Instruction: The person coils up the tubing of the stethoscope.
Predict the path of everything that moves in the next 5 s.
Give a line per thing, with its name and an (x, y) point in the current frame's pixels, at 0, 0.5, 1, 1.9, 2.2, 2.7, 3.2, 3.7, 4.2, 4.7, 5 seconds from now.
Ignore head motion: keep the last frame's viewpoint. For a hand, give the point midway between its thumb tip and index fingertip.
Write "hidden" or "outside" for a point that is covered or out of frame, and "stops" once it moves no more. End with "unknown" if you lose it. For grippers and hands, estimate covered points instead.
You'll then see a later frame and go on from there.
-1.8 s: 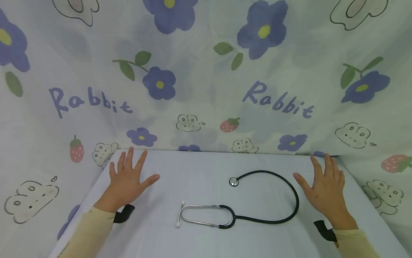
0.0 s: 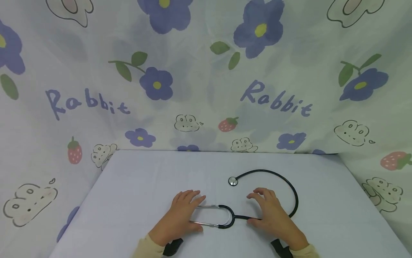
black stethoscope: (236, 216) (236, 216) (236, 205) (239, 193) (237, 194) (236, 200) (239, 203) (239, 213) (239, 218) stops
left hand: (197, 215) (195, 217) (194, 212) (203, 204) (205, 203) (207, 206) (212, 216) (216, 222) (218, 228) (221, 233) (222, 232)
right hand: (242, 212) (244, 220) (244, 208) (236, 204) (232, 210) (232, 217) (232, 220) (231, 215) stops

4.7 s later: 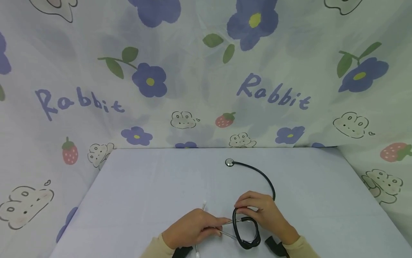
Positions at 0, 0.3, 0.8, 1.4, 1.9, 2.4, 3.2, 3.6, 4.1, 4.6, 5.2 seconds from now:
black stethoscope: (237, 218) (237, 217) (235, 215) (234, 208) (230, 199) (231, 202) (231, 218) (233, 226) (232, 227) (231, 218) (229, 206)
left hand: (219, 230) (220, 229) (219, 225) (214, 213) (206, 205) (208, 207) (215, 223) (217, 232) (219, 236) (215, 226) (211, 217)
right hand: (230, 212) (229, 211) (225, 208) (222, 208) (221, 215) (225, 218) (227, 221) (227, 217) (226, 212) stops

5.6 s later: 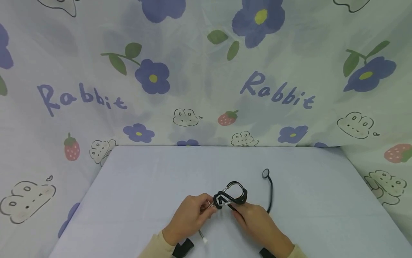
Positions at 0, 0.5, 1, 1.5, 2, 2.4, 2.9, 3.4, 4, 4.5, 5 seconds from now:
black stethoscope: (228, 198) (225, 195) (225, 198) (226, 209) (231, 222) (232, 228) (233, 233) (231, 228) (228, 205) (224, 194) (222, 195)
left hand: (209, 209) (206, 207) (206, 210) (210, 219) (215, 230) (215, 234) (217, 239) (217, 233) (213, 211) (210, 204) (207, 205)
right hand: (224, 211) (228, 212) (231, 218) (228, 217) (229, 213) (232, 210) (237, 211) (232, 207) (227, 205) (226, 207) (231, 211)

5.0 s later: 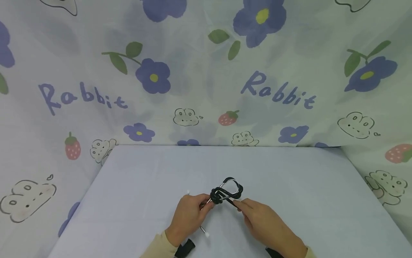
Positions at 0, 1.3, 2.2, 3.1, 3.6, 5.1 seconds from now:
black stethoscope: (223, 194) (234, 223) (235, 229) (230, 201) (226, 195) (225, 195)
left hand: (208, 205) (217, 230) (220, 234) (214, 208) (210, 204) (208, 203)

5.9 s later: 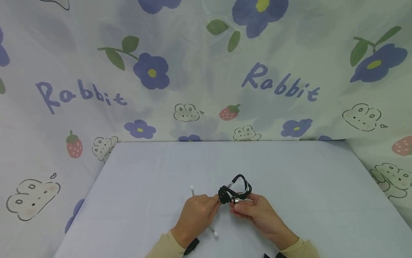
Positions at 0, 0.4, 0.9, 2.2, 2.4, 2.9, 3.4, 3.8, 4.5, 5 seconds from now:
black stethoscope: (229, 194) (232, 196) (233, 195) (236, 197) (236, 197) (237, 199) (238, 199) (238, 199) (235, 197) (233, 196)
left hand: (213, 203) (216, 206) (216, 207) (220, 210) (221, 212) (221, 217) (222, 217) (222, 217) (220, 216) (218, 212)
right hand: (228, 203) (229, 200) (230, 196) (233, 194) (234, 195) (235, 196) (236, 194) (236, 193) stops

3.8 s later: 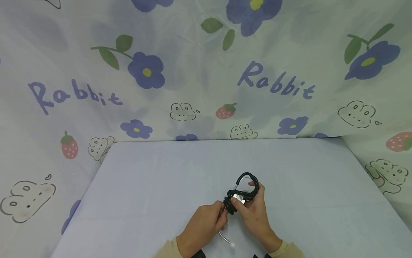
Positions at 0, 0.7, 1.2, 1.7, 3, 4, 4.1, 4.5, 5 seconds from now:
black stethoscope: (235, 197) (232, 196) (230, 194) (227, 191) (223, 187) (232, 193) stops
left hand: (219, 215) (217, 214) (215, 210) (212, 210) (207, 205) (219, 214) (219, 213) stops

